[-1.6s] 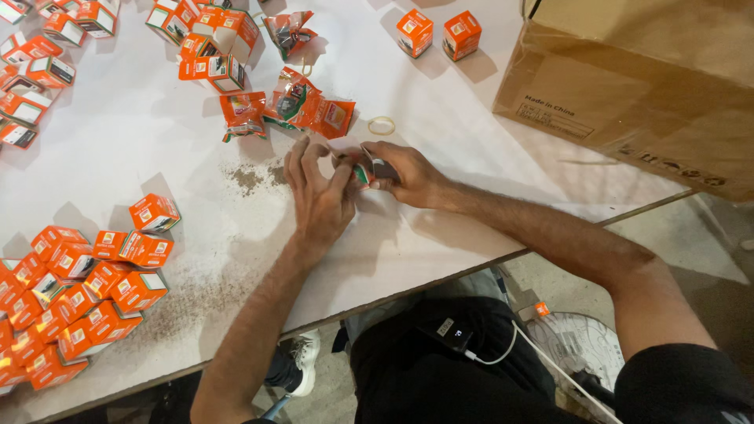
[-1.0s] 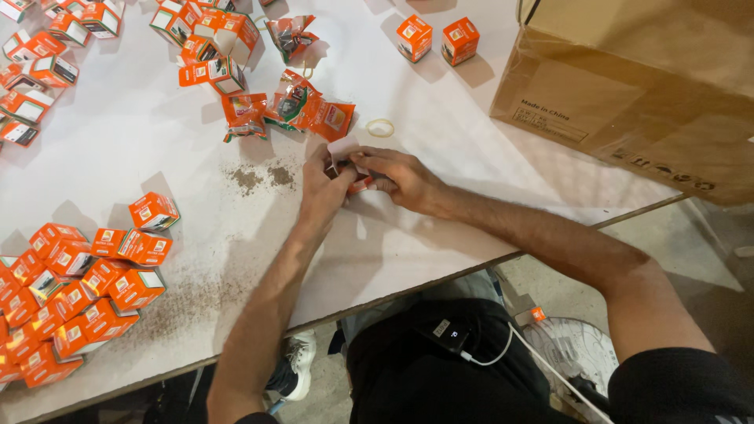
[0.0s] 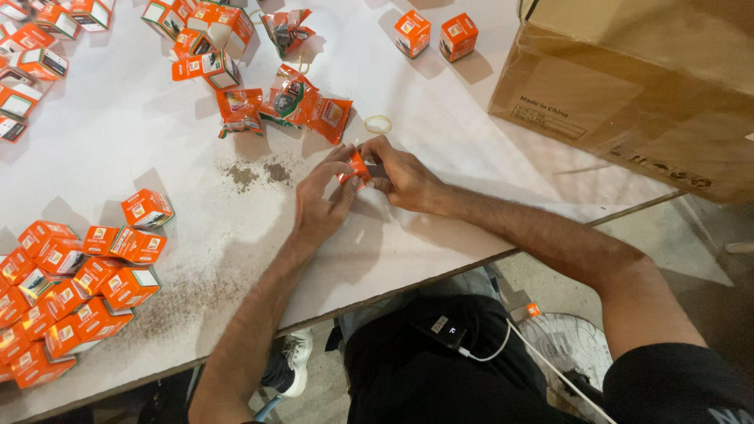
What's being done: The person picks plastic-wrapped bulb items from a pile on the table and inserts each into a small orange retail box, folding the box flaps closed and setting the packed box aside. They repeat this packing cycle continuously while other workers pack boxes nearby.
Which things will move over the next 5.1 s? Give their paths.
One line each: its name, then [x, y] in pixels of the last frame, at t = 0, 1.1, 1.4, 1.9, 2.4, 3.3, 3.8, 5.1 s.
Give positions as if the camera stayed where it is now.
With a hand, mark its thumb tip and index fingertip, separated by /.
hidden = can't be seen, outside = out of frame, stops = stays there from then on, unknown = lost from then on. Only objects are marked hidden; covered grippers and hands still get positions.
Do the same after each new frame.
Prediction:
small orange retail box: [360, 167] [441, 43] [441, 43] [441, 43] hidden hidden hidden hidden
small orange retail box: [217, 69] [231, 42] [374, 130] [368, 146] [359, 140] [368, 145] [365, 146] [361, 147]
orange plastic-wrapped bulb packet: [326, 117] [326, 117] [333, 118] [339, 132] [358, 144] [367, 141] [363, 137] hidden
left hand: [355, 179]/[351, 167] [260, 64]/[237, 41] [330, 134]/[336, 94] [336, 145]/[325, 129] [369, 158]/[361, 141] [365, 138]/[366, 138] [357, 135]/[351, 134] [358, 150]/[356, 130]
right hand: [367, 184]/[366, 153] [374, 156]/[373, 101] [381, 151]/[377, 108] [375, 160]/[370, 128] [374, 168]/[365, 129] [365, 168]/[364, 125] [368, 164]/[366, 121] [366, 155]/[376, 131]

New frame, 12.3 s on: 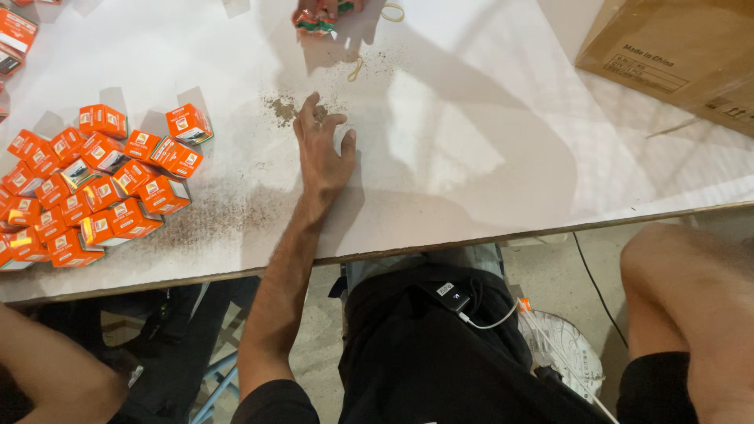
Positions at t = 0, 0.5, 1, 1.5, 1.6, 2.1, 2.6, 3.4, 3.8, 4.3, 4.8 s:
small orange retail box: hidden hidden outside outside outside [261, 24] [387, 102] [406, 125] [436, 169] [425, 151] [394, 109]
orange and green bulb packet: hidden hidden hidden hidden hidden hidden hidden hidden hidden [16, 59] [237, 12]
small orange retail box: hidden hidden hidden hidden hidden hidden hidden hidden [17, 64] [65, 51] [285, 29]
left hand: [351, 136]/[344, 121] [352, 135]/[346, 121] [354, 138]/[348, 123] [244, 17]/outside outside [274, 16]/[253, 7] [374, 135]/[367, 96] outside outside [62, 78]/[29, 51] [263, 53]/[244, 20]

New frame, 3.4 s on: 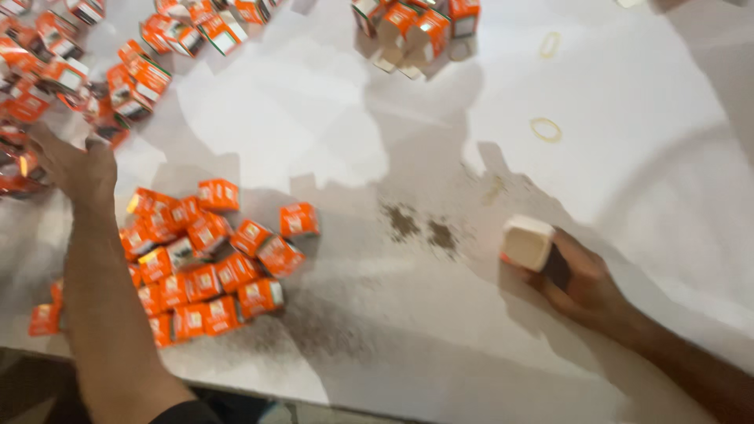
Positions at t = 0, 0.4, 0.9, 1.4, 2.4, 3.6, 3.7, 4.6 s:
small orange retail box: [527, 245] [543, 287] [537, 271] [519, 225] [526, 186] [515, 207] [514, 205] [536, 213]
orange and green bulb packet: hidden hidden [141, 94] [358, 81] [499, 192] [514, 196] [513, 198] hidden
small orange retail box: hidden [141, 98] [185, 90] [406, 107] [563, 205] stops
orange and green bulb packet: hidden hidden hidden [382, 101] [521, 218] stops
left hand: [96, 135]/[32, 107] [99, 104]/[47, 83] [176, 114]/[154, 86] [374, 123]/[363, 89] [495, 212]/[500, 189] [506, 192]/[513, 174] [495, 188]/[507, 180] [521, 219]/[529, 199]
right hand: [525, 275]/[525, 237] [551, 305]/[542, 267] [536, 295]/[534, 248] [513, 252]/[522, 221] [522, 214]/[531, 175] [530, 225]/[529, 191] [534, 225]/[526, 191] [521, 227]/[558, 191]

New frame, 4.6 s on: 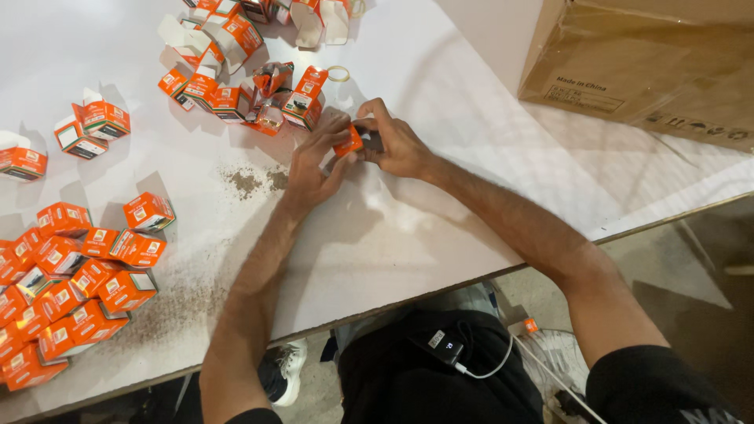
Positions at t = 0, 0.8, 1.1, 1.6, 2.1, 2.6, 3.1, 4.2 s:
small orange retail box: [352, 140] [360, 144] [353, 137] [449, 6] stops
small orange retail box: [304, 101] [304, 101] [304, 101] [346, 109] [351, 125] [350, 131] [359, 127] [346, 133]
orange and green bulb packet: [266, 117] [266, 117] [266, 117] [266, 117] [270, 100] [309, 127] [349, 117] [342, 132]
left hand: [346, 150]/[344, 132] [353, 146]/[349, 139] [347, 159]/[349, 146] [347, 120]/[341, 103] [293, 119]/[272, 91] [314, 125]/[304, 98] [357, 138]/[348, 120] [343, 124]/[341, 120]
right hand: [350, 157]/[362, 118] [361, 153]/[355, 135] [360, 157]/[351, 142] [356, 143]/[373, 84] [356, 147]/[357, 101] [352, 156]/[350, 123] [353, 156]/[349, 119] [361, 152]/[351, 120]

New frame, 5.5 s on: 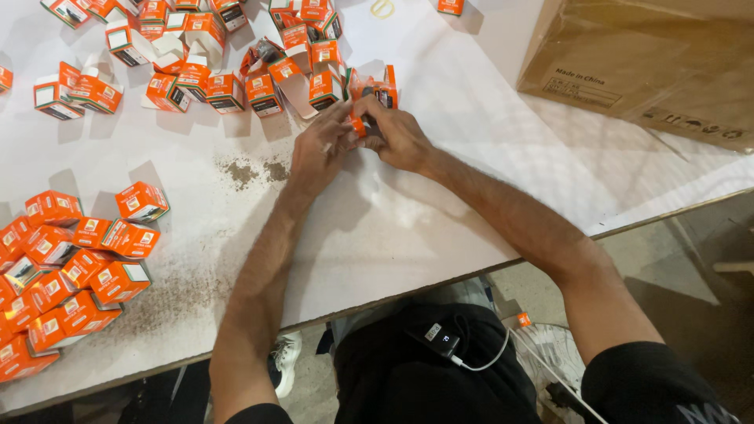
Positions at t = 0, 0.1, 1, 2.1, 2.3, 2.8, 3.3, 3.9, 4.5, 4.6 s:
small orange retail box: [360, 124] [361, 126] [420, 39] hidden hidden hidden hidden hidden hidden hidden
small orange retail box: [325, 87] [325, 87] [396, 52] [383, 120] [381, 119] [384, 120] [374, 125] [381, 123] stops
orange plastic-wrapped bulb packet: [373, 87] [373, 87] [374, 100] [355, 116] [365, 115] [365, 115] [362, 117] hidden hidden hidden
left hand: [354, 133]/[351, 125] [353, 140]/[354, 125] [370, 114]/[377, 71] [346, 127]/[349, 108] [362, 128]/[358, 102] [357, 111]/[341, 96] [353, 111]/[356, 110] [358, 126]/[360, 102] [363, 130]/[361, 123] [362, 133]/[362, 125]
right hand: [356, 145]/[360, 115] [355, 145]/[357, 121] [388, 89]/[397, 56] [369, 143]/[371, 115] [368, 144]/[367, 114] [368, 148]/[365, 112] [370, 145]/[364, 111] [364, 142]/[373, 114] [365, 142]/[382, 108] [366, 141]/[382, 107]

